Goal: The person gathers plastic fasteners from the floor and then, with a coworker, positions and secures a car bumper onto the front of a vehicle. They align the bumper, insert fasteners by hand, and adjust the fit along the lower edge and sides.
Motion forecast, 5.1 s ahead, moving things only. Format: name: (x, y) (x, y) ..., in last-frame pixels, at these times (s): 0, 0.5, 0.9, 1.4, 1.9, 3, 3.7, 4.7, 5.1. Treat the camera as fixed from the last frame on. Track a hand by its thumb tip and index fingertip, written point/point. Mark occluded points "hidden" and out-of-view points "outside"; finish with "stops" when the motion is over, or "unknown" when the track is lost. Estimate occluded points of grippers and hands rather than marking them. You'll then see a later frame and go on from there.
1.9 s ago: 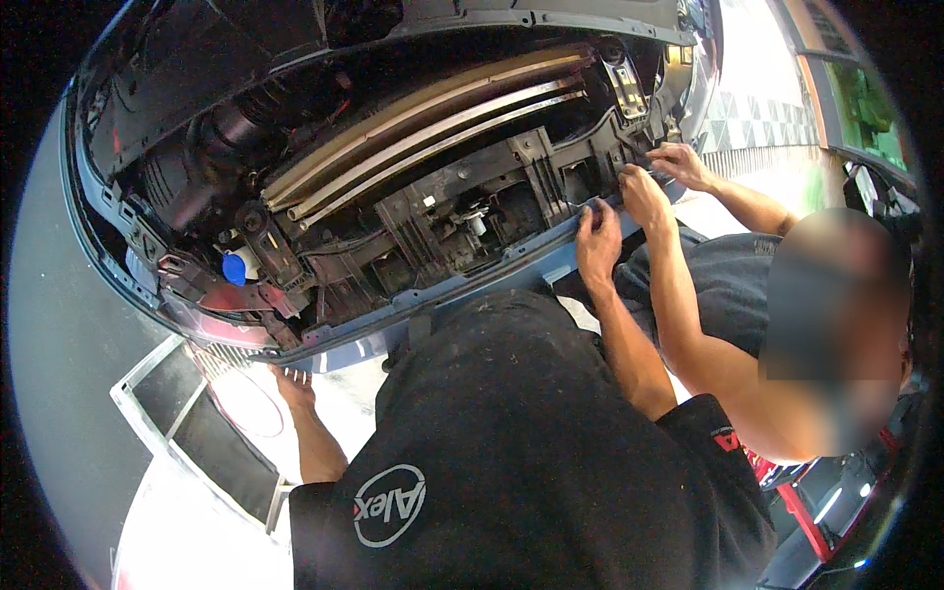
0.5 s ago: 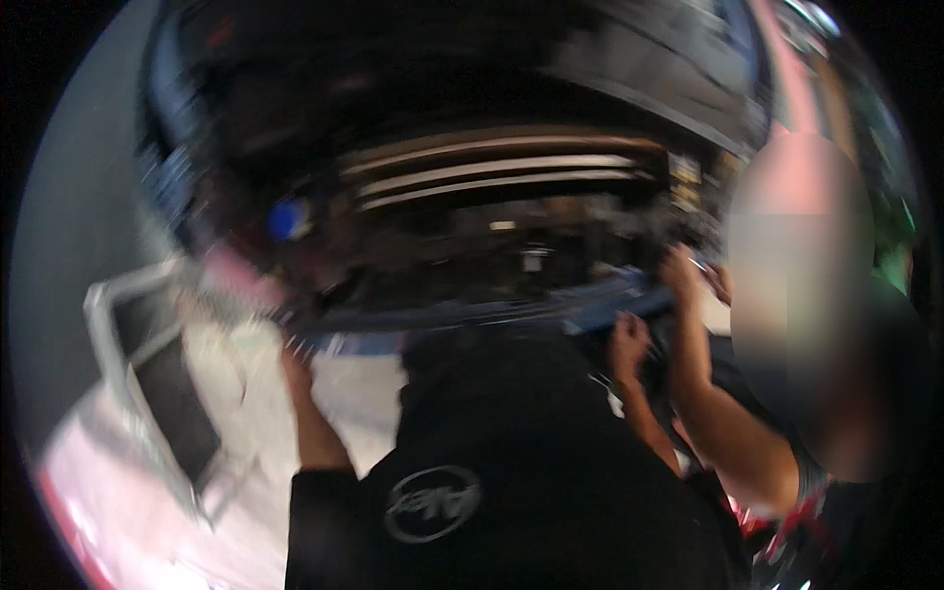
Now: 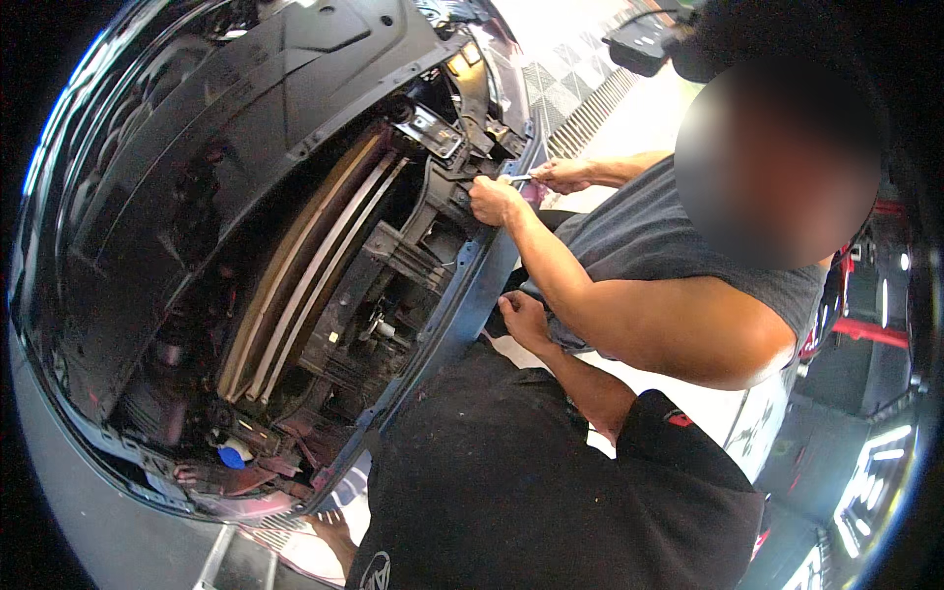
blue car front bumper: (450, 342) (447, 340) (447, 340) (448, 336) (443, 334) (443, 337) (457, 327) (426, 371) (423, 379)
left hand: (297, 514)/(309, 509) (293, 511)/(307, 510) (292, 513)/(306, 512) (292, 509)/(306, 509) (295, 510)/(309, 509) (300, 513)/(311, 509) (314, 514)/(322, 507) (312, 499)/(318, 489) (296, 502)/(300, 491)
right hand: (501, 299)/(505, 298) (488, 296)/(493, 296) (488, 297)/(493, 297) (489, 292)/(494, 291) (488, 272)/(500, 257) (512, 211)/(504, 230) (526, 168)/(534, 197) (440, 329)/(453, 319) (434, 342)/(439, 332)

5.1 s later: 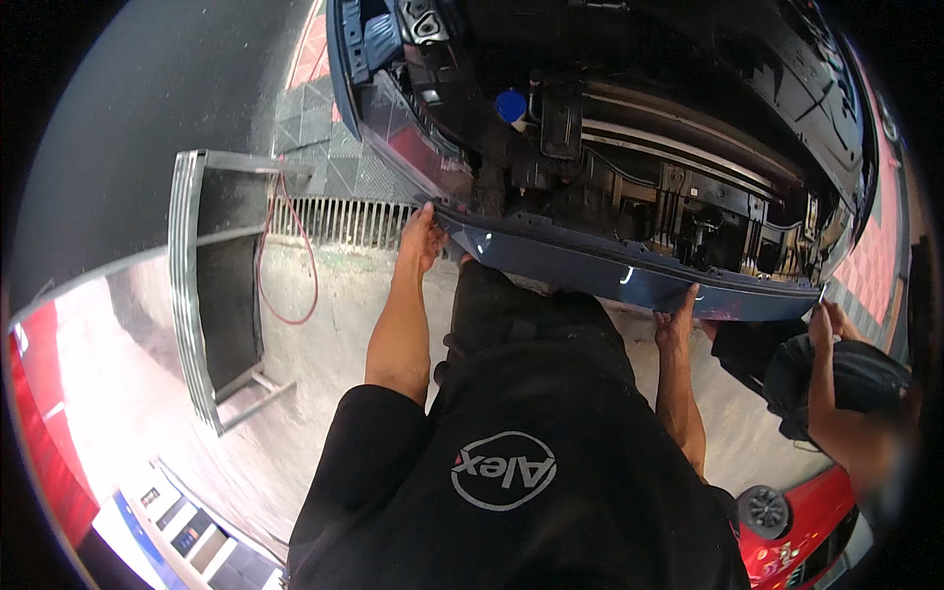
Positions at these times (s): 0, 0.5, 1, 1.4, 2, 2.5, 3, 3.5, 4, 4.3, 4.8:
blue car front bumper: (671, 292) (677, 294) (699, 299) (684, 300) (688, 299) (674, 285) (679, 289) (683, 289) (651, 282) (656, 271) (664, 272)
left hand: (429, 206)/(440, 208) (434, 210)/(434, 222) (426, 194)/(430, 202) (420, 189)/(422, 196) (435, 212)/(433, 217) (441, 211)/(436, 219) (441, 214)/(435, 226) (440, 216)/(436, 229) (446, 217)/(441, 228) (450, 217)/(443, 229) (457, 220)/(452, 231)
right hand: (697, 288)/(680, 289) (584, 267)/(581, 278) (536, 243)/(527, 250) (536, 243)/(529, 256) (532, 250)/(534, 267) (514, 247)/(524, 262) (513, 248)/(516, 271) (500, 251)/(516, 274) (472, 220)/(480, 216) (482, 226)/(489, 224) (486, 225)/(494, 222)

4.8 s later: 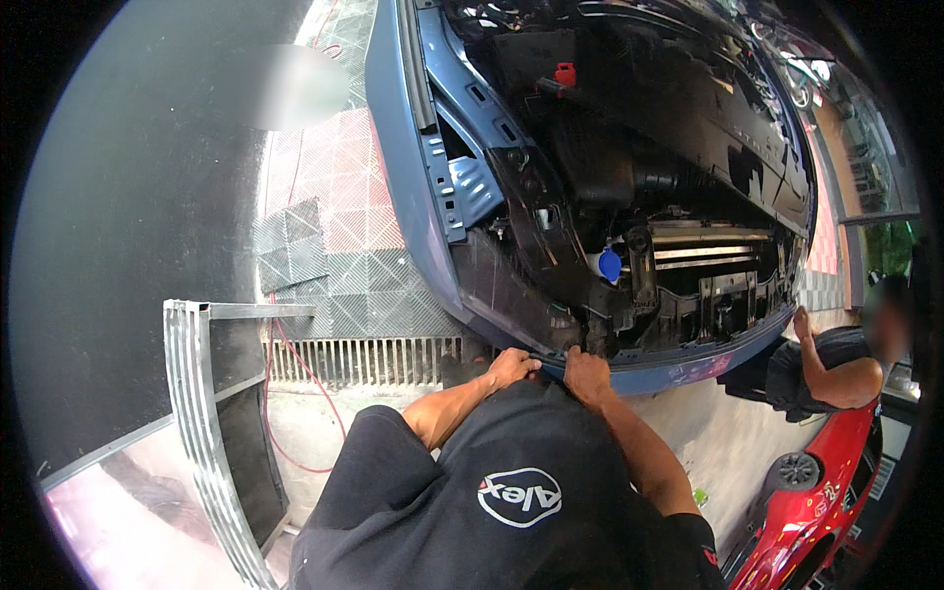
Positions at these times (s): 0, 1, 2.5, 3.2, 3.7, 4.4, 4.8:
left hand: (539, 363)/(533, 373) (534, 363)/(524, 371) (527, 354)/(515, 364) (529, 359)/(518, 369) (528, 359)/(520, 368) (497, 348)/(498, 351) (480, 352)/(480, 357)
right hand: (572, 364)/(577, 360) (560, 368)/(567, 361) (546, 361)/(550, 354) (550, 359)/(555, 353) (562, 366)/(570, 364) (671, 382)/(668, 383) (724, 359)/(718, 362)

